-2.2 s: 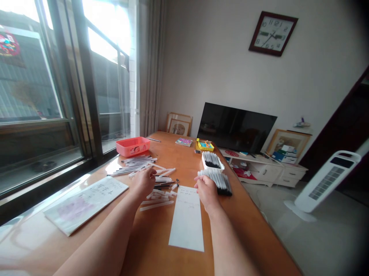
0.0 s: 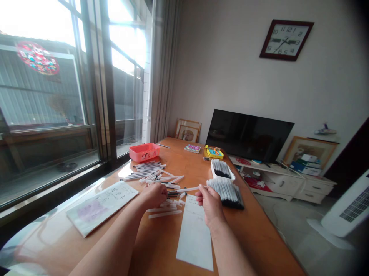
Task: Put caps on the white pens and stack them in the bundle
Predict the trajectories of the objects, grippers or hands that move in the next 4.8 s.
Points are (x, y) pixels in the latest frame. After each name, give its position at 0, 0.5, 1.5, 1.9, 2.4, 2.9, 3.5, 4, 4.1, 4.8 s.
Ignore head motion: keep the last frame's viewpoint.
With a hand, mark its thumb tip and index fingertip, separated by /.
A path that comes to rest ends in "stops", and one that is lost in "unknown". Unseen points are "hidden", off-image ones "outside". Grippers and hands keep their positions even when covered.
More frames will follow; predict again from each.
white pen barrel: (190, 189) (192, 188) (196, 187) (194, 189) (184, 193) (179, 193) (189, 182) (189, 181) (188, 182) (182, 190)
small black pen end plug: hidden hidden hidden hidden hidden hidden hidden hidden (170, 186) (170, 178)
left hand: (162, 199)/(166, 200) (163, 197)/(165, 196) (165, 191)/(166, 193) (167, 193)/(168, 195) (171, 171)/(176, 175) (159, 163)/(175, 165) (170, 194)/(166, 196) (171, 194)/(169, 195) (171, 189)/(170, 190) (171, 177)/(170, 173)
right hand: (200, 184)/(199, 191) (202, 183)/(201, 190) (206, 183)/(206, 190) (204, 185)/(203, 190) (185, 197)/(186, 195) (182, 201)/(180, 202) (192, 192)/(189, 194) (192, 191)/(190, 194) (191, 192)/(189, 195) (185, 198)/(181, 199)

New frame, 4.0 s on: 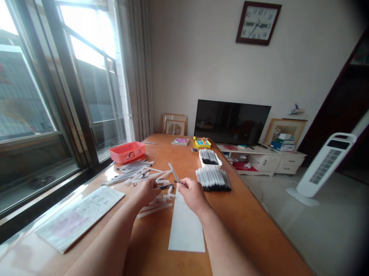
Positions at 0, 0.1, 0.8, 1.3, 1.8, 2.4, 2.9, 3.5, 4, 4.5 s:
white pen barrel: (175, 175) (174, 175) (168, 185) (168, 184) (168, 184) (169, 184) (167, 182) (163, 183) stops
small black pen end plug: hidden (157, 182) (156, 174) (156, 175) (157, 175) (157, 175) (155, 171) (150, 172) stops
left hand: (159, 190)/(157, 192) (159, 185)/(157, 186) (156, 174)/(155, 170) (156, 174)/(155, 171) (157, 175)/(155, 172) (157, 175)/(156, 173) (154, 171)/(155, 168) (152, 170)/(156, 170) (151, 170)/(156, 169) (153, 168)/(152, 170)
right hand: (179, 184)/(177, 187) (178, 185)/(176, 188) (172, 192)/(169, 193) (172, 192)/(170, 193) (173, 192)/(170, 193) (173, 190)/(171, 194) (173, 186)/(174, 197) (169, 187)/(172, 200) (169, 186)/(171, 198) (168, 187)/(170, 197)

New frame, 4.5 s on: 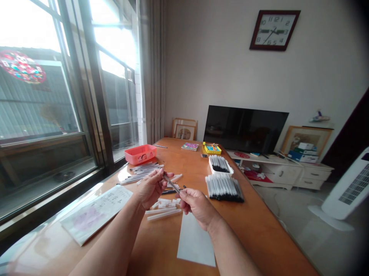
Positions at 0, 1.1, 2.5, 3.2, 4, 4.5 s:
right hand: (180, 191)/(181, 202) (180, 191)/(180, 199) (182, 187)/(179, 196) stops

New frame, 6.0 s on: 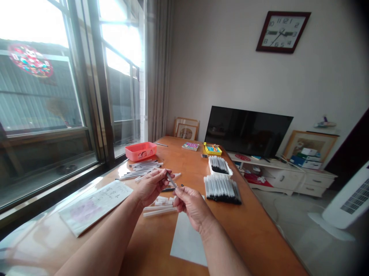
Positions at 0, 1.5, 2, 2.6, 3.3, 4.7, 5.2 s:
white pen barrel: (174, 183) (193, 181) (197, 180) (196, 180) (195, 180) (191, 181) (188, 180)
small black pen end plug: (168, 174) (196, 165) (213, 176) (212, 179) (212, 178) hidden hidden
left hand: (167, 173)/(170, 172) (176, 191)/(176, 194) (177, 179)/(177, 178) (178, 181)/(176, 179) (179, 182)/(178, 183) (178, 182)/(178, 183) (172, 179)/(172, 179)
right hand: (177, 186)/(174, 195) (191, 181)/(192, 184) (192, 179)/(195, 180) (193, 177)/(194, 179) (191, 178)/(193, 179) (188, 179)/(189, 180) (200, 176)/(197, 178)

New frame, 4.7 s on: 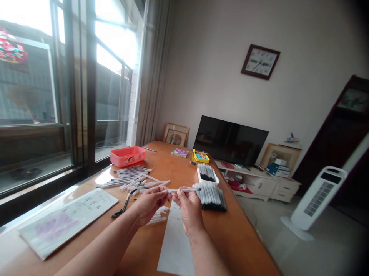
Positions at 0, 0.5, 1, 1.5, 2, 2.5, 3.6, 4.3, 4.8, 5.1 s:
white pen barrel: (182, 190) (179, 189) (206, 192) (206, 193) (205, 192) hidden hidden hidden hidden hidden
white pen barrel: hidden hidden hidden hidden hidden hidden hidden (162, 184) (176, 189) (178, 189)
left hand: (169, 191)/(168, 192) (163, 188)/(162, 188) (159, 183)/(158, 182) (156, 181)/(155, 181) (155, 180)/(154, 181) (151, 192)/(151, 191) (148, 194)/(150, 194) (154, 194)/(155, 196) (153, 195)/(155, 196) (149, 202)/(152, 202)
right hand: (180, 188)/(180, 189) (191, 185)/(188, 187) (207, 191)/(207, 191) (203, 198)/(203, 199) (202, 202)/(201, 202) (185, 199)/(186, 203) (181, 199)/(181, 204) (179, 198)/(178, 191) (186, 189)/(184, 196) (187, 189)/(185, 195)

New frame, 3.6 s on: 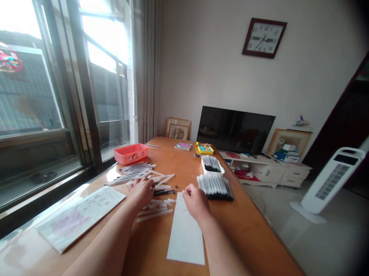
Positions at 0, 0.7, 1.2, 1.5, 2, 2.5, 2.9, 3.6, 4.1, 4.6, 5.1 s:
white pen barrel: hidden (166, 178) (180, 181) (181, 182) (182, 181) (182, 181) (186, 185) (187, 188) (186, 189) (169, 199) (170, 183)
left hand: (153, 189)/(155, 188) (159, 188)/(160, 190) (158, 189)/(160, 189) (155, 195)/(158, 195) (155, 194)/(158, 194) (156, 193)/(157, 195) (155, 188)/(157, 189) (156, 189)/(158, 190) (159, 189)/(159, 190) (159, 174)/(164, 177) (144, 165)/(155, 168)
right hand: (186, 191)/(186, 196) (183, 190)/(183, 184) (190, 181)/(188, 188) (191, 181)/(189, 187) (191, 181)/(190, 187) (191, 181)/(191, 187) (197, 184)/(199, 189) (197, 186)/(200, 191) (197, 187)/(200, 191) (174, 200)/(175, 197) (178, 189)/(180, 189)

